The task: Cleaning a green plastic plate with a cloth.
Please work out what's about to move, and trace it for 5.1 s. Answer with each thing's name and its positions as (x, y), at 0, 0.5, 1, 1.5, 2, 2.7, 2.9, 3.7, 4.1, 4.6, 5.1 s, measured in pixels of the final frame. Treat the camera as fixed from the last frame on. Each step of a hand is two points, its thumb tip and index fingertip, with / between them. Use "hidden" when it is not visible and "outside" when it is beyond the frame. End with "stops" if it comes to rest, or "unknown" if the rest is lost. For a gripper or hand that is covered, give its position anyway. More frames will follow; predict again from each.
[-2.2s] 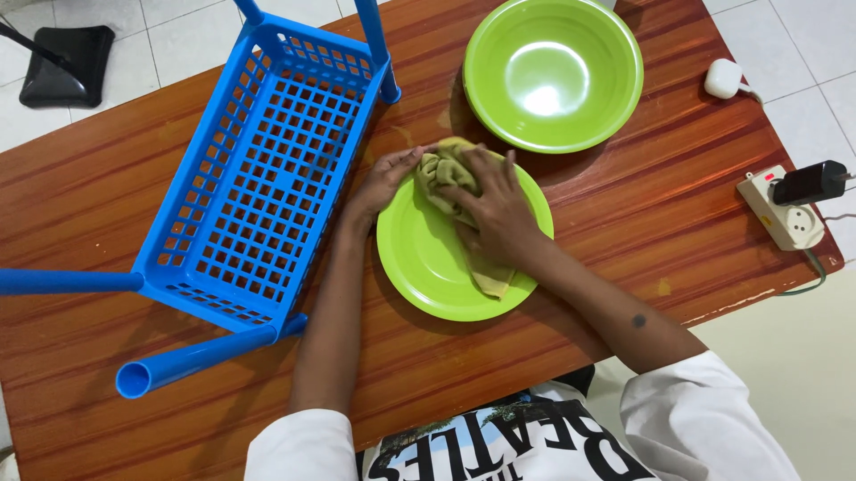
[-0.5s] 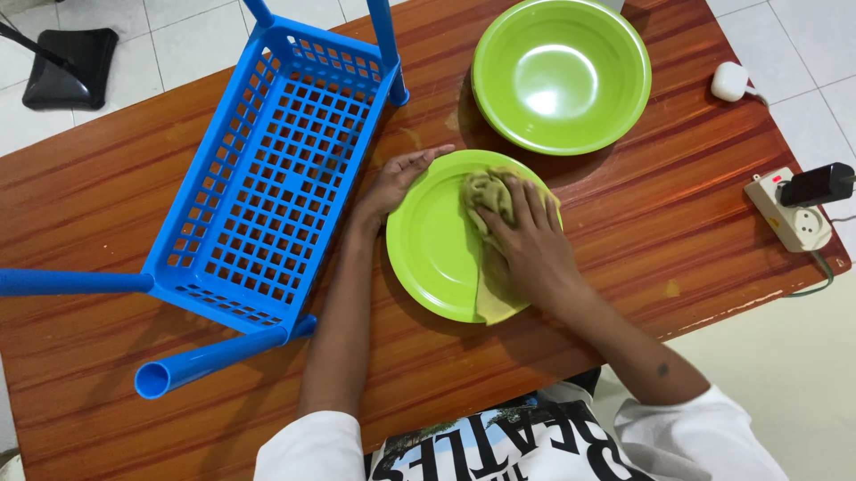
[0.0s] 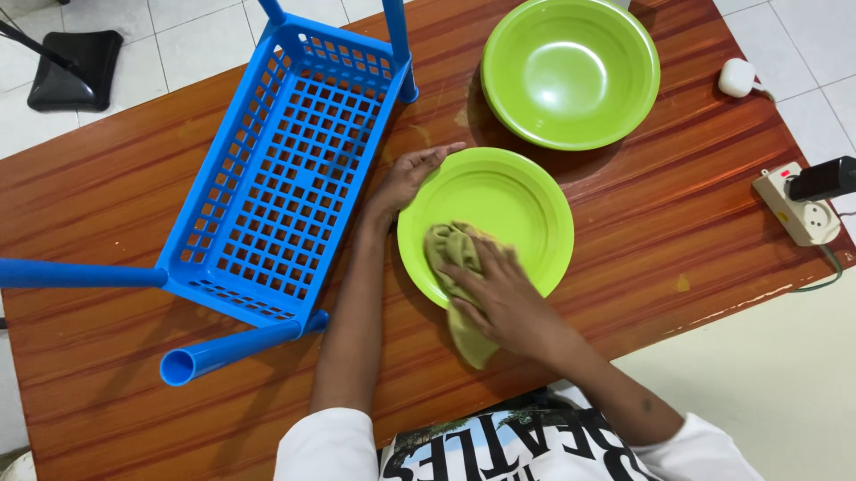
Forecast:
olive-yellow cloth: (464, 278) (472, 215) (540, 248) (443, 263) (516, 196) (524, 233) (473, 233) (494, 203) (495, 202) (470, 229) (480, 221)
left hand: (444, 150)/(464, 148) (444, 146)/(464, 148) (444, 151)/(460, 148) (413, 130)/(466, 147) (433, 140)/(465, 149) (444, 151)/(464, 152) (433, 145)/(454, 143) (445, 150)/(463, 147) (447, 153)/(462, 145) stops
right hand: (450, 300)/(439, 259) (454, 246)/(453, 188) (534, 300)/(519, 281) (444, 283)/(418, 237) (514, 229)/(489, 188) (511, 262)/(497, 231) (473, 261)/(459, 215) (473, 219)/(468, 184) (476, 217)/(472, 183) (462, 258)/(441, 222) (463, 260)/(444, 232)

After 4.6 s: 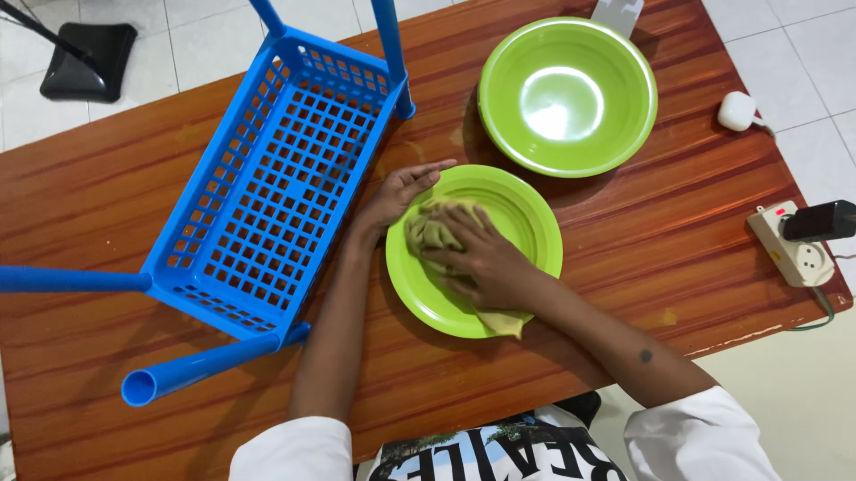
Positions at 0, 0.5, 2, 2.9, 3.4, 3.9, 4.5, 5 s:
olive-yellow cloth: (455, 251) (465, 243) (474, 244) (469, 230) (464, 245) (458, 260) (457, 259) (467, 249)
right hand: (446, 280)/(426, 242) (446, 282)/(429, 252) (447, 272)/(429, 237) (460, 254)/(453, 206) (454, 262)/(446, 221) (444, 295)/(420, 262) (451, 283)/(429, 246) (449, 281)/(430, 249)

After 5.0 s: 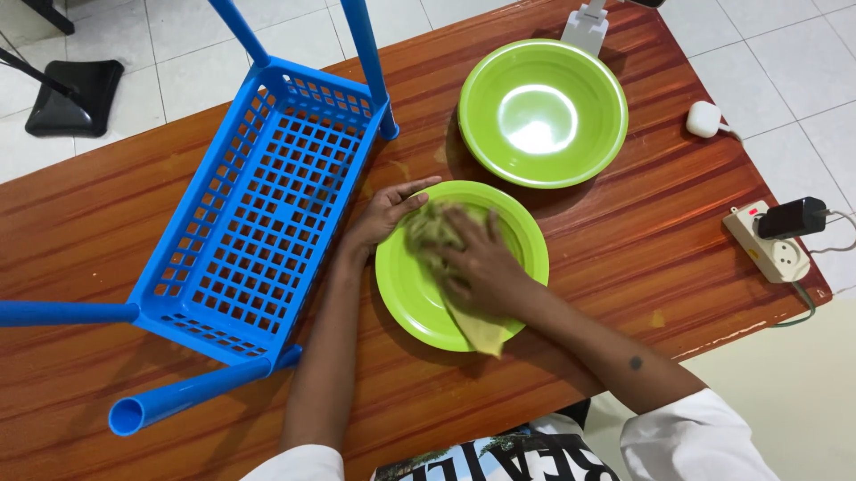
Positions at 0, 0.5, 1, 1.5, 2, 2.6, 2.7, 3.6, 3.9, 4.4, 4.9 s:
olive-yellow cloth: (455, 262) (460, 255) (443, 274) (458, 252) (456, 253) (458, 244) (459, 247) (485, 226) (429, 319) (431, 239) (509, 271)
left hand: (426, 196)/(439, 181) (426, 195)/(437, 180) (425, 193)/(437, 177) (432, 196)/(447, 179) (423, 193)/(435, 177) (420, 190)/(434, 178) (420, 190)/(435, 179) (417, 185)/(438, 183) (404, 175)/(437, 182) (403, 175)/(437, 185) (414, 183)/(437, 185)
right hand: (438, 294)/(418, 262) (444, 269)/(437, 229) (441, 301)/(415, 272) (443, 277)/(427, 245) (442, 270)/(432, 231) (444, 263)/(441, 233) (445, 261)/(446, 230) (485, 243)/(476, 219) (420, 326)/(414, 306) (422, 247)/(416, 239) (509, 274)/(495, 250)

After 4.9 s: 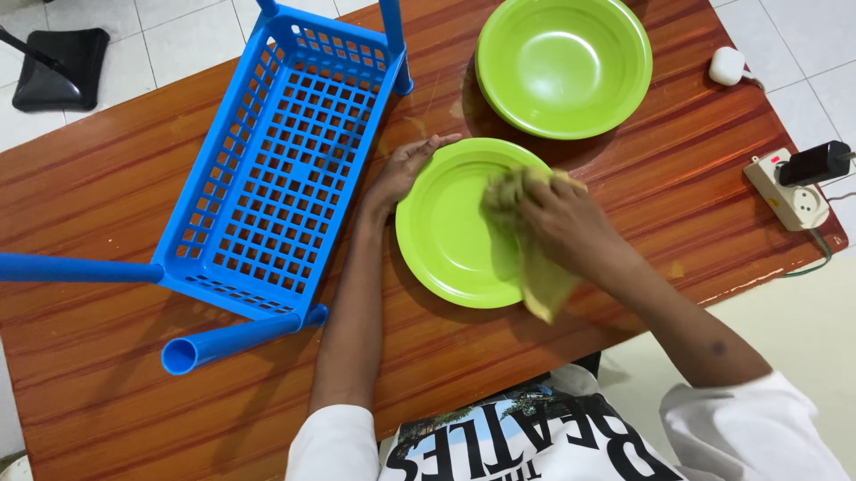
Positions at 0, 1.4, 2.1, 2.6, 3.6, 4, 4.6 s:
olive-yellow cloth: (535, 227) (516, 262) (483, 205) stops
left hand: (439, 136)/(459, 140) (434, 132)/(458, 137) (440, 139)/(458, 147) (441, 141)/(460, 139) (489, 84)/(481, 83) (470, 74)/(469, 80) (493, 223)/(500, 184)
right hand: (536, 229)/(522, 205) (508, 282)/(503, 262) (498, 21)/(484, 28) unknown

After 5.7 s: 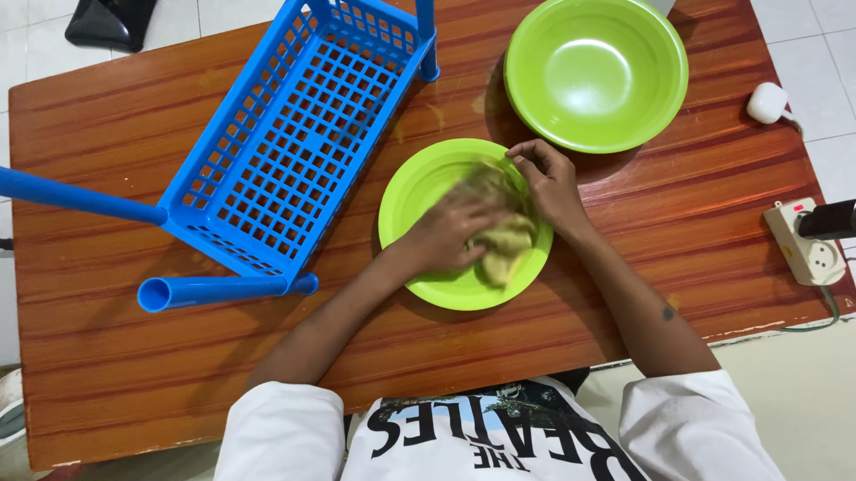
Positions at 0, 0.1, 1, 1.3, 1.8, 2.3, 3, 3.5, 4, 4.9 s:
olive-yellow cloth: (492, 224) (465, 182) (492, 214) (495, 215) (491, 221) (467, 197) (498, 228) (508, 258) (512, 261) (471, 174)
left hand: (490, 252)/(516, 220) (482, 223)/(495, 186) (485, 243)/(512, 205) (486, 243)/(513, 206) (491, 245)/(499, 218) (494, 232)/(499, 199) (497, 254)/(504, 206) (497, 256)/(511, 221) (495, 264)/(525, 236) (486, 212)/(489, 161)
right hand: (519, 158)/(511, 158) (517, 159)/(510, 157) (412, 464)/(370, 459) (380, 439)/(366, 455) (494, 167)/(487, 146) (504, 154)/(489, 141) (504, 150)/(491, 141) (500, 150)/(488, 142) (507, 144)/(491, 143) (511, 143)/(494, 142)

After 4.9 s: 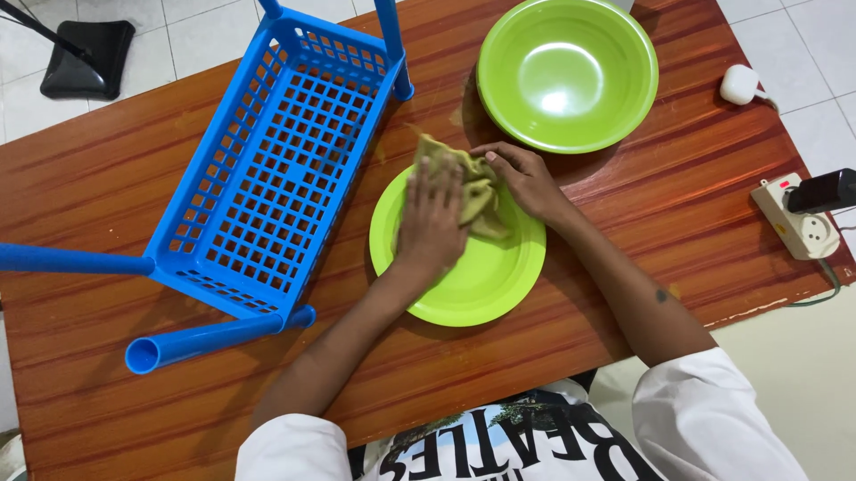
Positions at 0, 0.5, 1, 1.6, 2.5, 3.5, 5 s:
olive-yellow cloth: (455, 187) (433, 190) (449, 215) (432, 207) (386, 244) (488, 245) (451, 186)
left hand: (473, 223)/(470, 174) (432, 221)/(454, 188) (444, 240)/(460, 192) (424, 234)/(456, 182) (397, 258)/(396, 225) (500, 272)/(498, 231) (464, 220)/(436, 162)
right hand: (488, 154)/(473, 154) (489, 160)/(474, 151) (490, 162)/(474, 154) (487, 165)/(472, 156) (487, 160)/(473, 152) (500, 146)/(477, 154) (502, 141)/(476, 155)

